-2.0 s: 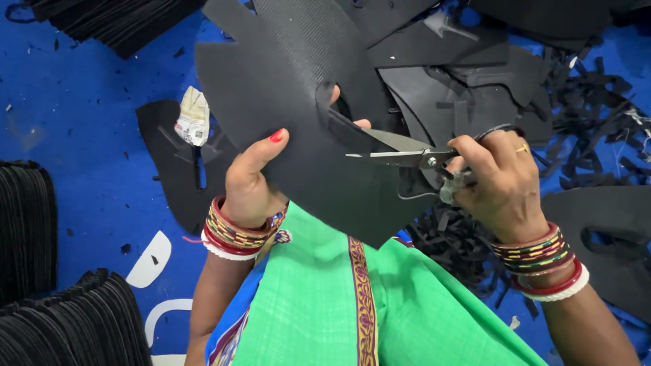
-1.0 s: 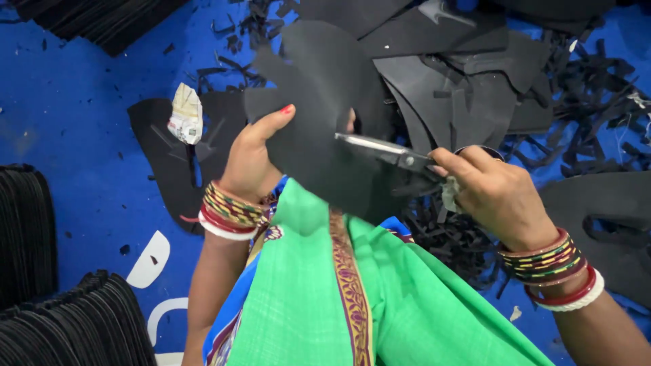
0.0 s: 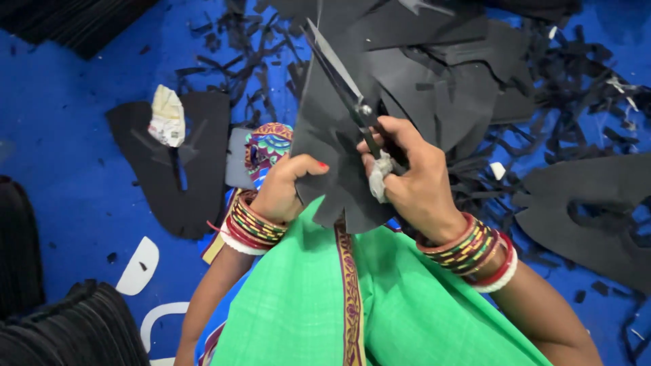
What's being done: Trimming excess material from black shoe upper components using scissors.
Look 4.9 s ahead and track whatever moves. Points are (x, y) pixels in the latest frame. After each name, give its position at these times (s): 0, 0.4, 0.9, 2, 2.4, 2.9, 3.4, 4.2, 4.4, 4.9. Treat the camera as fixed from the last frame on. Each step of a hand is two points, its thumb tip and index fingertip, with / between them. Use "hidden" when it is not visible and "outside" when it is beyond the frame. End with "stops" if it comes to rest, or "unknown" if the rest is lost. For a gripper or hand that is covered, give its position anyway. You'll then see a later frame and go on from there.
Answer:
metal scissors with black handles: (364, 110) (390, 153) (379, 162) (378, 156) (372, 164) (432, 110) (348, 127) (379, 156) (382, 158) (456, 114)
black shoe upper piece: (341, 122) (284, 114) (299, 119) (294, 113) (291, 113) (274, 120) (316, 107) (289, 116) (280, 116) (270, 109)
left hand: (317, 167)/(336, 151) (246, 171)/(294, 130) (261, 181)/(313, 150) (290, 132)/(312, 110) (291, 137)/(322, 119) (307, 144)/(314, 109) (344, 144)/(356, 127) (297, 135)/(333, 110) (303, 138)/(327, 109) (296, 134)/(313, 99)
right hand: (365, 164)/(371, 128) (404, 174)/(409, 139) (415, 168)/(399, 146) (378, 183)/(391, 151) (397, 177)/(395, 157) (397, 153)/(421, 124) (375, 155)/(377, 128) (412, 180)/(402, 147) (421, 182)/(405, 151) (444, 145)/(478, 108)

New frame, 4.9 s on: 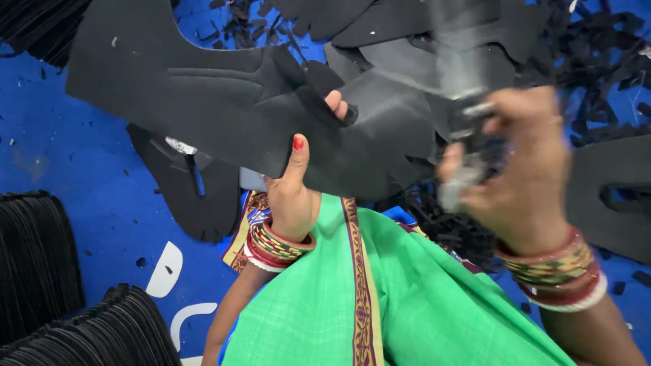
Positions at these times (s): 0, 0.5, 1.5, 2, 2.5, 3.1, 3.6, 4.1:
metal scissors with black handles: (466, 110) (382, 145) (407, 31) (319, 48) (379, 65) (333, 141) (349, 137) (336, 148)
black shoe upper piece: (270, 112) (279, 126) (309, 111) (239, 124) (281, 121) (210, 171) (198, 179) (212, 188)
left hand: (297, 137)/(315, 99) (275, 135)/(320, 102) (348, 147)/(351, 122) (286, 140)/(283, 117) (299, 135)/(307, 116) (238, 179)/(246, 139) (221, 184)/(225, 132) (244, 193)/(256, 144)
right hand: (454, 142)/(489, 103) (422, 159)/(410, 136) (416, 50)/(411, 61) (326, 62)/(322, 61) (374, 113)/(383, 87) (354, 153)/(344, 125) (363, 145)/(360, 124) (359, 153)/(349, 135)

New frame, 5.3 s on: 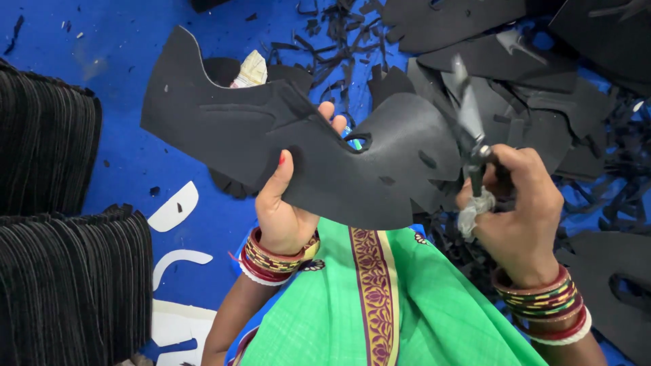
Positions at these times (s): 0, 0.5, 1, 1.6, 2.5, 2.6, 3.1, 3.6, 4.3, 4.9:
metal scissors with black handles: (478, 150) (419, 192) (463, 164) (394, 167) (412, 170) (411, 163) (459, 157) (505, 134) (459, 155) (432, 173)
black shoe upper piece: (310, 153) (316, 159) (316, 154) (309, 168) (322, 172) (323, 172) (313, 163) (125, 121) hidden hidden
black shoe upper piece: (391, 86) (391, 86) (391, 86) (391, 86) (391, 86) (391, 86) (391, 86) (391, 86) (391, 86) (427, 123)
left hand: (285, 152)/(312, 110) (286, 147)/(340, 118) (277, 147)/(329, 116) (324, 198)/(350, 158) (333, 196)/(368, 171) (334, 194)/(372, 169) (271, 170)/(342, 124) (14, 81)/(80, 61) (291, 154)/(255, 121) (414, 162)/(418, 145)
right hand: (465, 183)/(484, 152) (449, 202)/(445, 179) (468, 197)/(467, 170) (417, 192)/(424, 159) (428, 189)/(434, 164) (431, 181)/(438, 162) (440, 191)/(458, 164) (475, 183)/(494, 165) (440, 188)/(467, 168) (409, 207)/(432, 175)

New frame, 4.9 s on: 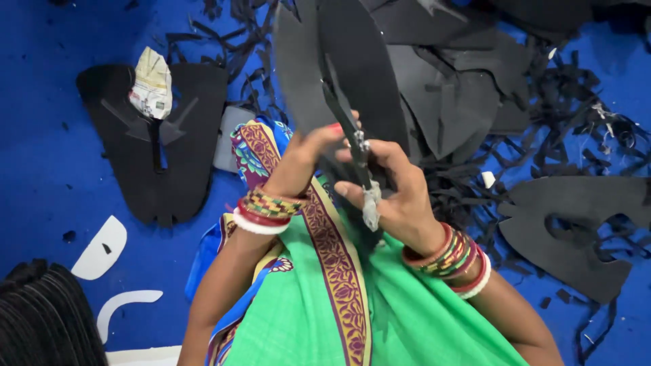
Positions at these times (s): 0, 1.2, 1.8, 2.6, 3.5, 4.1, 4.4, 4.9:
metal scissors with black handles: (359, 144) (393, 159) (395, 155) (412, 173) (382, 158) (379, 155) (388, 167) (389, 174)
black shoe upper piece: (341, 91) (239, 141) (238, 138) (296, 133) (236, 106) (237, 131) (236, 137) (269, 143)
left hand: (341, 135)/(344, 112) (231, 186)/(252, 96) (254, 195)/(277, 106) (266, 166)/(299, 167) (229, 137)/(277, 73) (201, 182)/(266, 119) (162, 151)/(264, 118) (205, 144)/(303, 139)
right hand: (344, 186)/(359, 146) (405, 170)/(413, 146) (431, 155)/(425, 137) (452, 158)/(434, 148) (393, 174)/(402, 151) (392, 170)/(397, 147) (427, 184)/(409, 158) (414, 163)/(415, 148)

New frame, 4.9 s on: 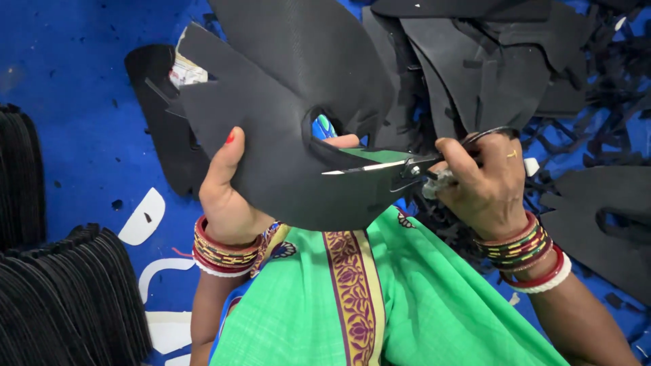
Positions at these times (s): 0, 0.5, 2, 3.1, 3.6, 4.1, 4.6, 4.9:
metal scissors with black handles: (413, 169) (414, 163) (442, 129) (340, 133) (322, 128) (410, 151) (410, 159) (412, 161)
black shoe upper piece: (295, 127) (294, 121) (391, 104) (306, 72) (298, 75) (306, 113) (311, 119) (318, 116)
left hand: (233, 125)/(328, 126) (249, 154)/(288, 134) (419, 227)/(400, 148) (353, 159)/(365, 141) (344, 170)/(348, 140) (303, 162)/(315, 122) (307, 165)/(331, 119) (314, 169)/(347, 134)
right hand: (441, 159)/(442, 142) (450, 162)/(440, 139) (423, 148)/(441, 111) (408, 147)/(380, 114) (385, 147)/(357, 113) (440, 172)/(435, 125) (443, 169)/(438, 139) (442, 165)/(434, 139)

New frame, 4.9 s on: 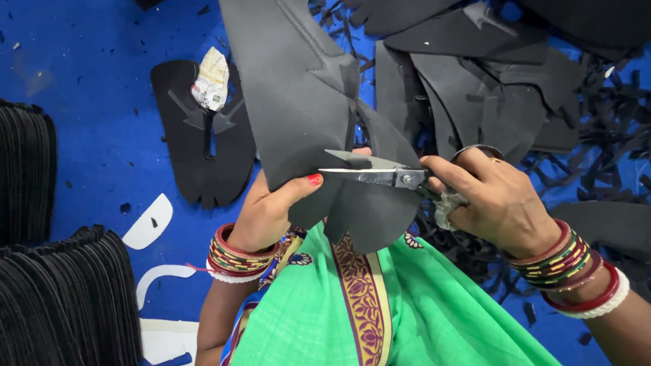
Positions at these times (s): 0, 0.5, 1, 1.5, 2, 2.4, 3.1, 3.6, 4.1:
metal scissors with black handles: (406, 179) (424, 156) (375, 124) (399, 166) (396, 164) (443, 148) (354, 135) (424, 155) (425, 162)
black shoe upper piece: (320, 132) (285, 116) (342, 129) (294, 118) (296, 120) (285, 129) (321, 161) (316, 137) (323, 143)
left hand: (313, 181)/(346, 151) (330, 170)/(331, 144) (376, 187)/(386, 160) (314, 141)/(325, 117) (327, 152)/(340, 113) (323, 147)/(334, 109) (373, 202)/(378, 172) (325, 160)/(349, 147) (331, 164)/(355, 117)
right hand: (434, 184)/(427, 159) (461, 186)/(441, 152) (421, 165)/(409, 127) (414, 190)/(425, 155) (432, 191)/(426, 162) (425, 193)/(429, 170) (411, 161)/(399, 121) (443, 174)/(449, 142) (441, 183)/(451, 152)

